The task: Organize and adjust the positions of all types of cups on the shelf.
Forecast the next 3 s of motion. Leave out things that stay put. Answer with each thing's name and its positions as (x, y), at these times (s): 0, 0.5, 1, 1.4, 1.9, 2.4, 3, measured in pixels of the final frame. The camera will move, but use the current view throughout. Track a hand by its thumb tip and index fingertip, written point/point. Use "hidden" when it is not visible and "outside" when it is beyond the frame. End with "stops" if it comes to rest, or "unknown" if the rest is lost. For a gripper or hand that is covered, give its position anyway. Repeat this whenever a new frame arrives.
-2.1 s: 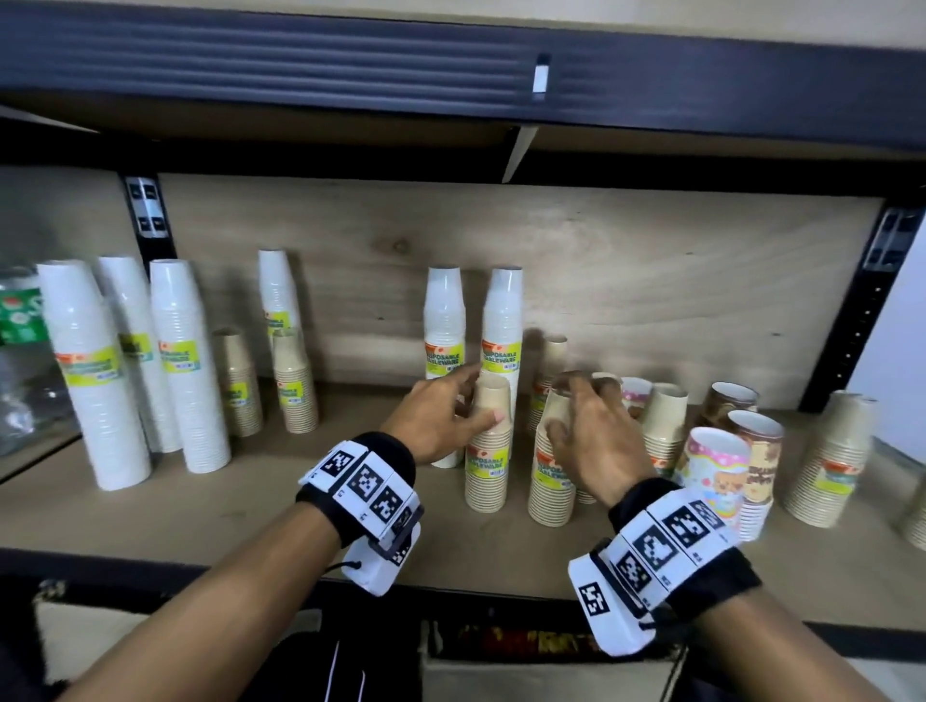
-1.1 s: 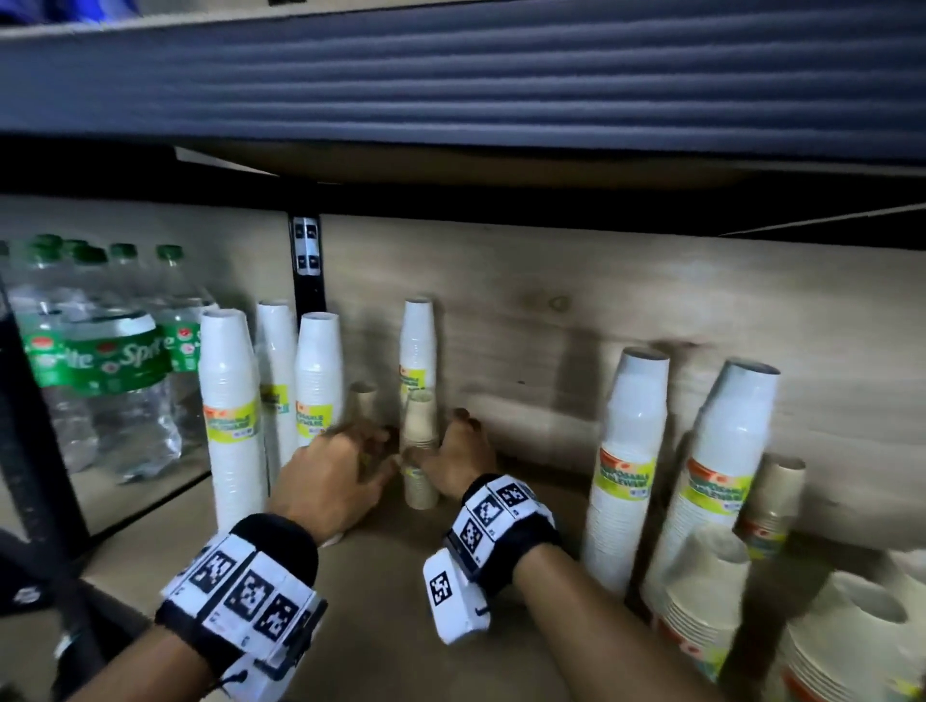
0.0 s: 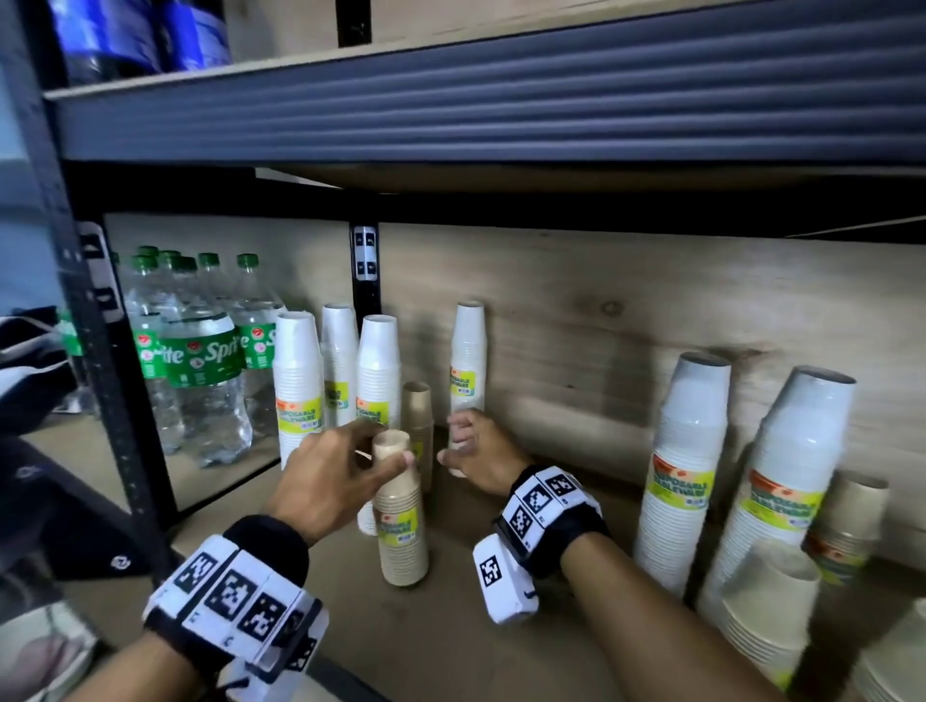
tall white cup stack: (681, 478) (681, 478) (681, 478) (681, 478) (681, 478) (681, 478) (667, 466)
short tan paper cup stack: (398, 510) (365, 517) (376, 526) (508, 572) (589, 608) (585, 599) (585, 599)
short tan paper cup stack: (417, 431) (415, 443) (446, 471) (586, 581) (673, 652) (669, 660) (669, 660)
left hand: (418, 454)/(395, 439) (379, 471)/(367, 456) (391, 478)/(376, 452) (528, 522)/(513, 490) (622, 558)/(598, 501) (644, 439)/(601, 396) (710, 376)/(689, 349)
right hand: (435, 462)/(446, 427) (397, 412)/(411, 390) (437, 449)/(446, 420) (582, 542)/(601, 491) (672, 601)/(698, 537) (761, 484)/(800, 429) (775, 404)/(796, 373)

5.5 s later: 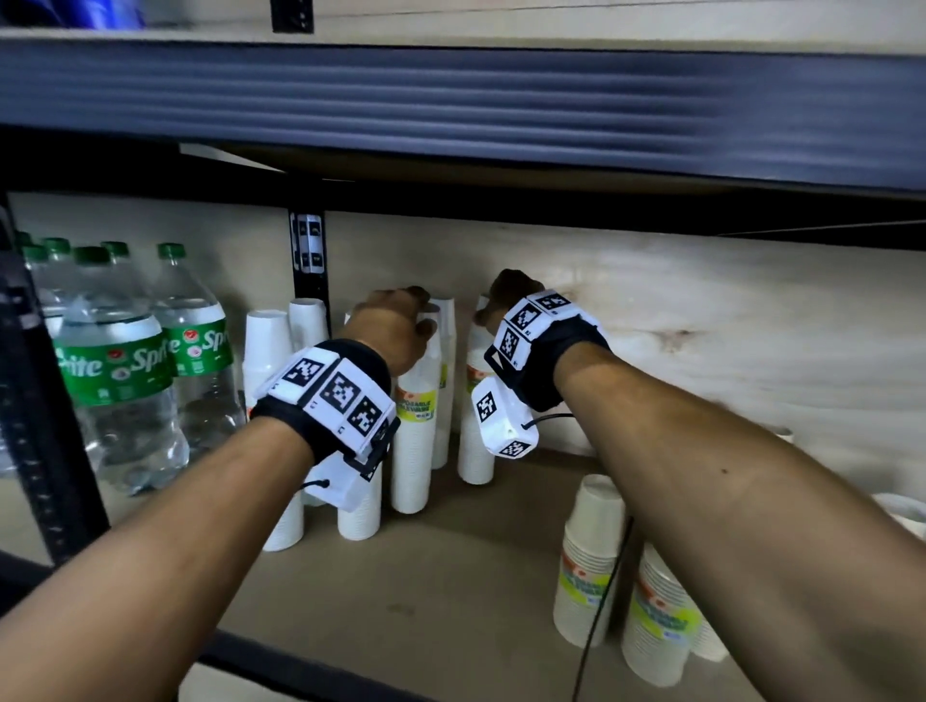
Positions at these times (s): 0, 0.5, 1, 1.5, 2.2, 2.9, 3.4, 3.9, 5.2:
tall white cup stack: (268, 379) (268, 379) (268, 379) (268, 379) (268, 379) (268, 379) (268, 379) (276, 434) (416, 435)
tall white cup stack: (360, 510) (360, 510) (360, 510) (360, 510) (360, 510) (360, 510) (360, 510) (359, 429) (490, 422)
tall white cup stack: (415, 412) (420, 409) (429, 410) (429, 409) (444, 403) (443, 398) (446, 434) stops
tall white cup stack: (477, 398) (484, 394) (481, 392) (483, 392) (482, 389) (483, 388) (486, 325) stops
left hand: (430, 315)/(430, 299) (427, 327)/(425, 306) (442, 337)/(436, 306) (439, 338)/(432, 306) (439, 333)/(433, 308) (436, 337)/(436, 304) (369, 280)/(350, 258) (303, 341)/(279, 310) (440, 369)/(414, 317)
right hand: (492, 318)/(500, 321) (491, 310)/(500, 297) (470, 321)/(483, 305) (487, 307)/(497, 297) (477, 305)/(488, 296) (471, 317)/(486, 298) (442, 291)/(461, 277) (338, 340)/(356, 318) (475, 328)/(488, 315)

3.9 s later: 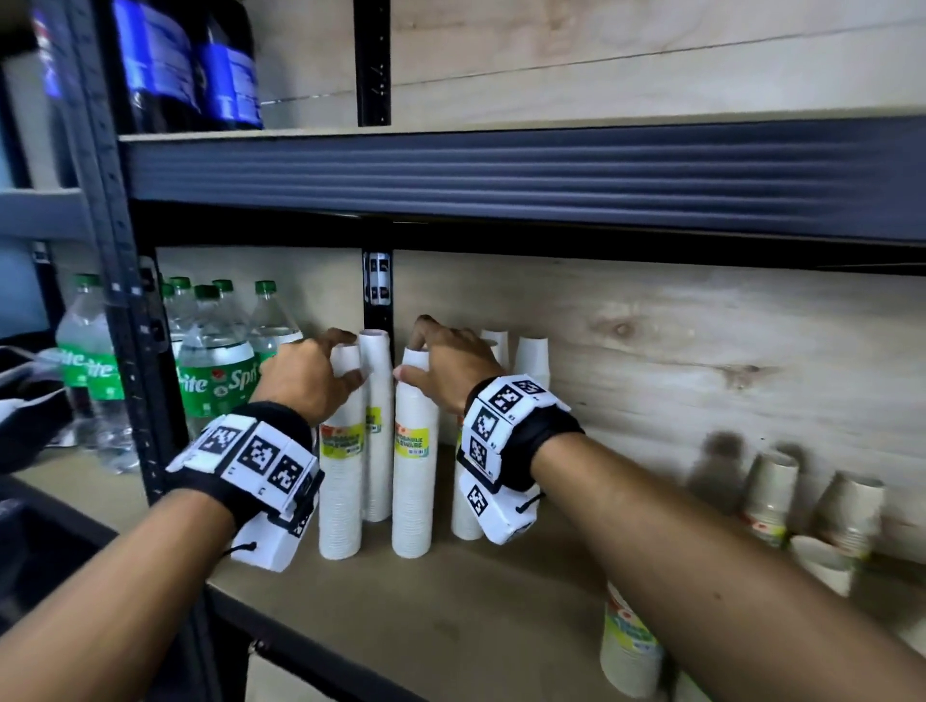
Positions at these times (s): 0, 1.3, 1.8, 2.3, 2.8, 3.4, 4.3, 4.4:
tall white cup stack: (342, 452) (478, 464) (442, 451) (435, 436) (437, 435) (464, 379) stops
tall white cup stack: (376, 426) (376, 426) (376, 426) (376, 426) (376, 426) (376, 417) (485, 468) (498, 472)
tall white cup stack: (414, 452) (537, 452) (525, 495) (525, 495) (525, 495) (525, 495) (525, 495) (538, 462)
tall white cup stack: (467, 478) (467, 478) (481, 438) (472, 426) (469, 428) (470, 347) stops
left hand: (368, 369)/(350, 341) (490, 398)/(468, 349) (459, 393)/(437, 346) (458, 384)/(437, 336) (458, 385)/(427, 327) (384, 363)/(376, 317) (501, 370)/(458, 319) (515, 386)/(478, 334)
right hand: (399, 368)/(415, 349) (525, 360)/(539, 348) (460, 357)/(461, 328) (466, 359)/(464, 327) (475, 351)/(469, 330) (497, 339)/(490, 319) (459, 440)/(472, 407) (514, 424)/(519, 396)

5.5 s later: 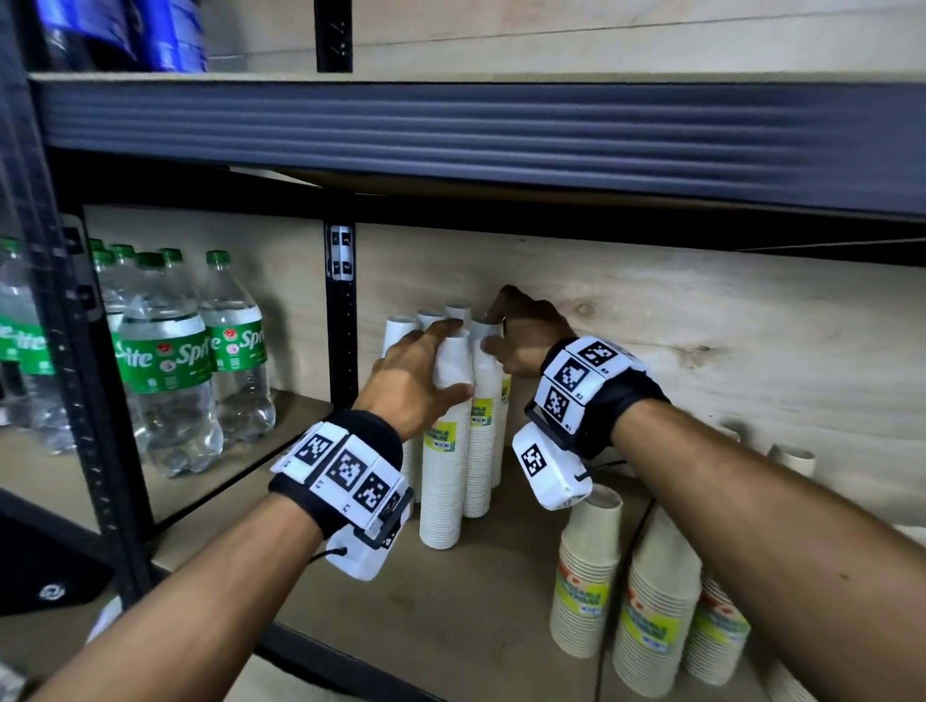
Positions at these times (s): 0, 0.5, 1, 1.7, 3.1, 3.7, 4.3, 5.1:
short tan paper cup stack: (586, 573) (586, 573) (586, 573) (586, 573) (604, 578) (571, 475) (570, 461) (648, 442)
short tan paper cup stack: (657, 605) (657, 605) (657, 605) (657, 605) (662, 604) (616, 494) (601, 473) (620, 472)
left hand: (473, 389)/(461, 326) (474, 385)/(451, 320) (476, 368)/(437, 311) (584, 474)/(537, 433) (626, 556)/(605, 492) (579, 443)/(573, 407) (575, 443)/(562, 407) (639, 429)/(607, 408)
right hand: (486, 342)/(491, 316) (483, 342)/(482, 323) (498, 311)/(505, 297) (601, 336)/(616, 348) (652, 553)/(666, 519) (624, 441)/(621, 421) (613, 433)/(615, 412) (726, 402)/(733, 384)

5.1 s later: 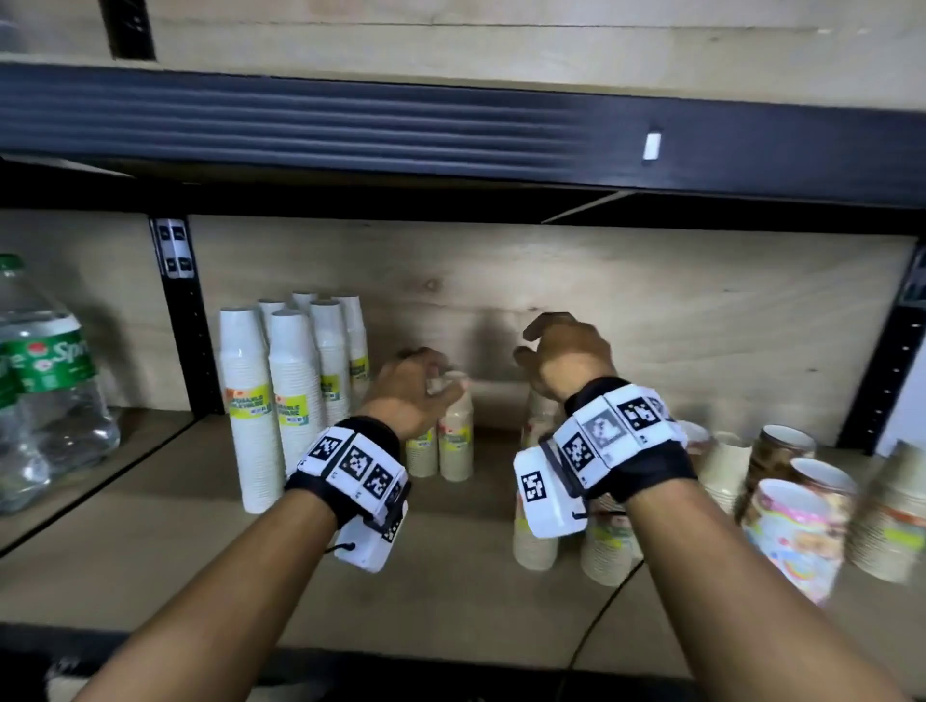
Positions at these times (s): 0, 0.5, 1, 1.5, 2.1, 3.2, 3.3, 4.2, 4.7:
short tan paper cup stack: (535, 528) (551, 505) (429, 459) (412, 438) (409, 439) (408, 406) stops
short tan paper cup stack: (609, 543) (628, 523) (515, 453) (501, 427) (493, 429) hidden hidden hidden hidden
short tan paper cup stack: (538, 420) (538, 420) (538, 420) hidden hidden (549, 415) (549, 417) (501, 438) (455, 445)
short tan paper cup stack: (592, 415) (592, 415) (592, 415) (592, 415) (592, 415) (585, 432) (584, 434) (545, 450) (492, 449)
left hand: (468, 380)/(447, 369) (576, 479)/(559, 438) (441, 432)/(430, 397) (423, 421)/(416, 386) (417, 421)/(409, 387) (554, 385)/(551, 364) (555, 384)/(555, 367) (508, 396)/(494, 382) (456, 403)/(449, 383)
right hand: (527, 346)/(535, 333) (604, 459)/(611, 435) (505, 402)/(521, 391) (493, 383)/(500, 373) (486, 384)/(489, 376) (586, 388)/(594, 379) (584, 391)/(594, 380) (541, 392)/(548, 373) (488, 398)/(496, 387)

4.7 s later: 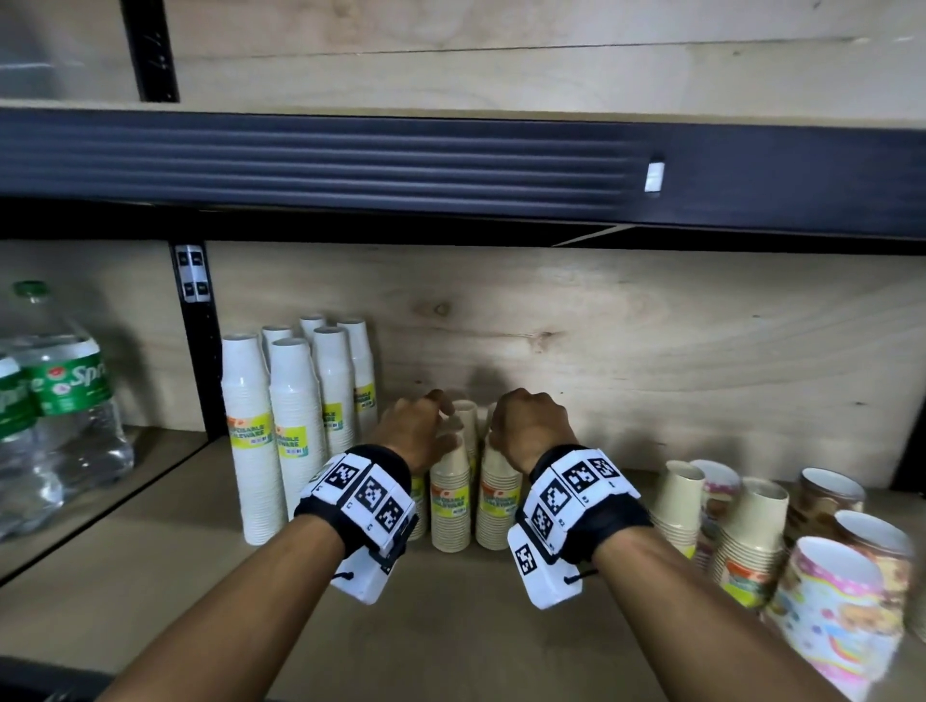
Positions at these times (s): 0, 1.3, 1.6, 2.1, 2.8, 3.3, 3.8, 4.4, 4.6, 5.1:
short tan paper cup stack: (450, 488) (433, 473) stops
short tan paper cup stack: (498, 485) (494, 450) stops
short tan paper cup stack: (676, 507) (669, 541) (665, 538) (473, 530) (399, 513) (398, 514) (389, 508) stops
short tan paper cup stack: (750, 541) (746, 575) (745, 568) (559, 539) (488, 525) stops
left hand: (460, 435)/(453, 413) (697, 486)/(665, 447) (693, 504)/(689, 467) (482, 488)/(487, 453) (409, 478)/(405, 441) (401, 489)/(397, 443) (396, 486)/(394, 436) (401, 480)/(397, 440) stops
right hand: (494, 430)/(503, 418) (731, 482)/(736, 461) (732, 488)/(728, 466) (549, 480)/(552, 459) (468, 471)/(479, 453) (473, 486)/(484, 448) (471, 489)/(483, 450) stops

